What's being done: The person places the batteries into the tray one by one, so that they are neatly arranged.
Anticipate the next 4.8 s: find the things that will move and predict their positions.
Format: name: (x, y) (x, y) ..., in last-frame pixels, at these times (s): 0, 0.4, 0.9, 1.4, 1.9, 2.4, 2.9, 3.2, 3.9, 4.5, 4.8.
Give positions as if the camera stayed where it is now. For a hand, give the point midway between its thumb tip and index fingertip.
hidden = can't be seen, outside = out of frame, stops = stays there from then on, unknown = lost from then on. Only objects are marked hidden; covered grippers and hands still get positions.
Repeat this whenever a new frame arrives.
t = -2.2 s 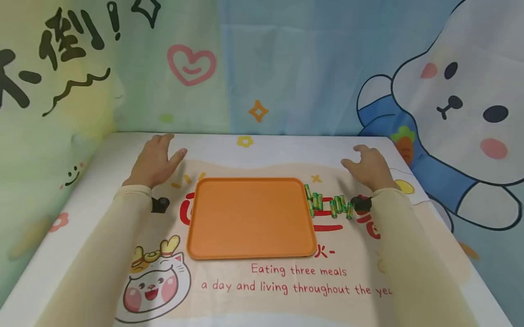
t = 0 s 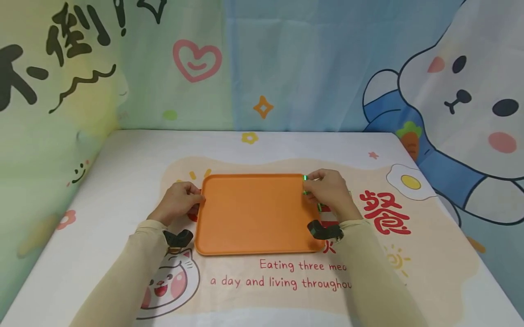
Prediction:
green battery: (305, 184) (262, 188) (238, 192) (225, 196) (215, 197) (211, 199) stops
right hand: (311, 183) (268, 185) (243, 189) (231, 192) (221, 194) (217, 197) (215, 198) (215, 198) (215, 194) (216, 193) (218, 190)

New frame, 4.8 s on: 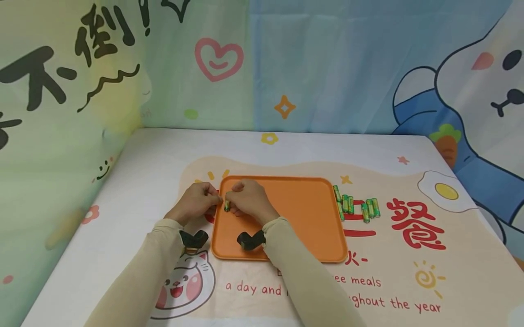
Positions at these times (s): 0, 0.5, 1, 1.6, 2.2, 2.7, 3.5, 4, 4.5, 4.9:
green battery: (376, 208) (376, 208) (376, 208) (376, 208) (376, 208) (374, 210) (321, 190) (289, 188) (272, 191) (262, 192)
right hand: (236, 192) (245, 192) (244, 193) (338, 178) (379, 198) (376, 204) (325, 185) (295, 182) (277, 185) (267, 186)

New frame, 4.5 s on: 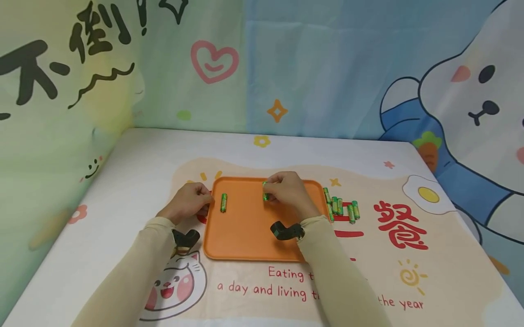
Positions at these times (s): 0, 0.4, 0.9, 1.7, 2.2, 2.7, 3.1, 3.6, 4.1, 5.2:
green battery: (266, 192) (256, 192) (246, 192) (233, 198) (231, 200) stops
right hand: (270, 186) (261, 187) (252, 188) (239, 194) stops

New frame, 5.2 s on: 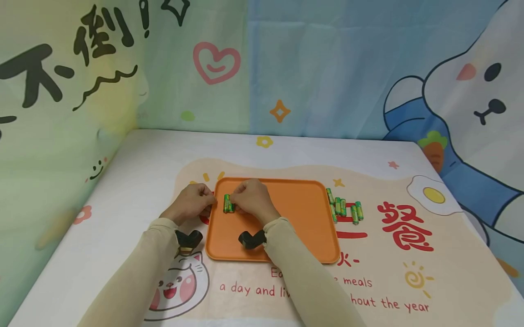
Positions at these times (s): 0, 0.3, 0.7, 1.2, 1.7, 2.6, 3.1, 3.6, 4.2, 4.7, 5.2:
green battery: (232, 203) (257, 204) stops
green battery: (359, 211) (359, 211) (359, 211) (359, 211) (361, 212) (343, 201) (310, 194) (291, 194) (276, 196) (269, 197) (264, 199)
right hand: (238, 198) (255, 190) (306, 185) (359, 192) (363, 204) (345, 194) (314, 189) (296, 187) (281, 191) (274, 192) (267, 192)

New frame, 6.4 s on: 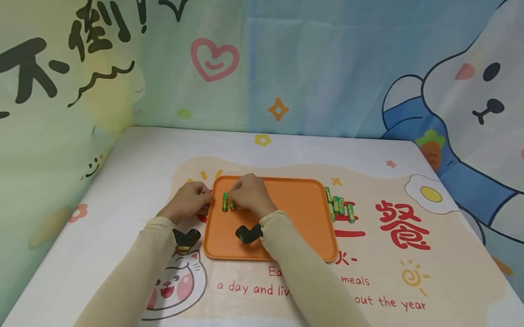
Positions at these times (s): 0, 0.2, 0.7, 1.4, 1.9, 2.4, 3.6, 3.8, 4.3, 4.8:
green battery: (350, 213) (350, 213) (350, 213) (350, 213) (350, 213) (350, 213) (350, 213) (352, 214) (347, 209) (312, 195)
right hand: (237, 198) (236, 198) (237, 199) (240, 198) (238, 198) (244, 191) (356, 207) (352, 209) (349, 205) (317, 190)

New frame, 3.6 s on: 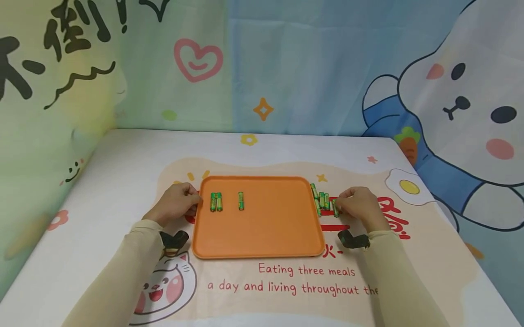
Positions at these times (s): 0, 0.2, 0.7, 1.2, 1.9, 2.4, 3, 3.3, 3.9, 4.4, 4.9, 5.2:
green battery: (336, 209) (336, 209) (331, 204) (298, 192) (269, 189) (256, 191) (242, 193) (236, 194) (228, 196) (225, 197) stops
right hand: (340, 202) (337, 204) (333, 200) (303, 187) (275, 185) (261, 186) (248, 189) (241, 190) (233, 193) stops

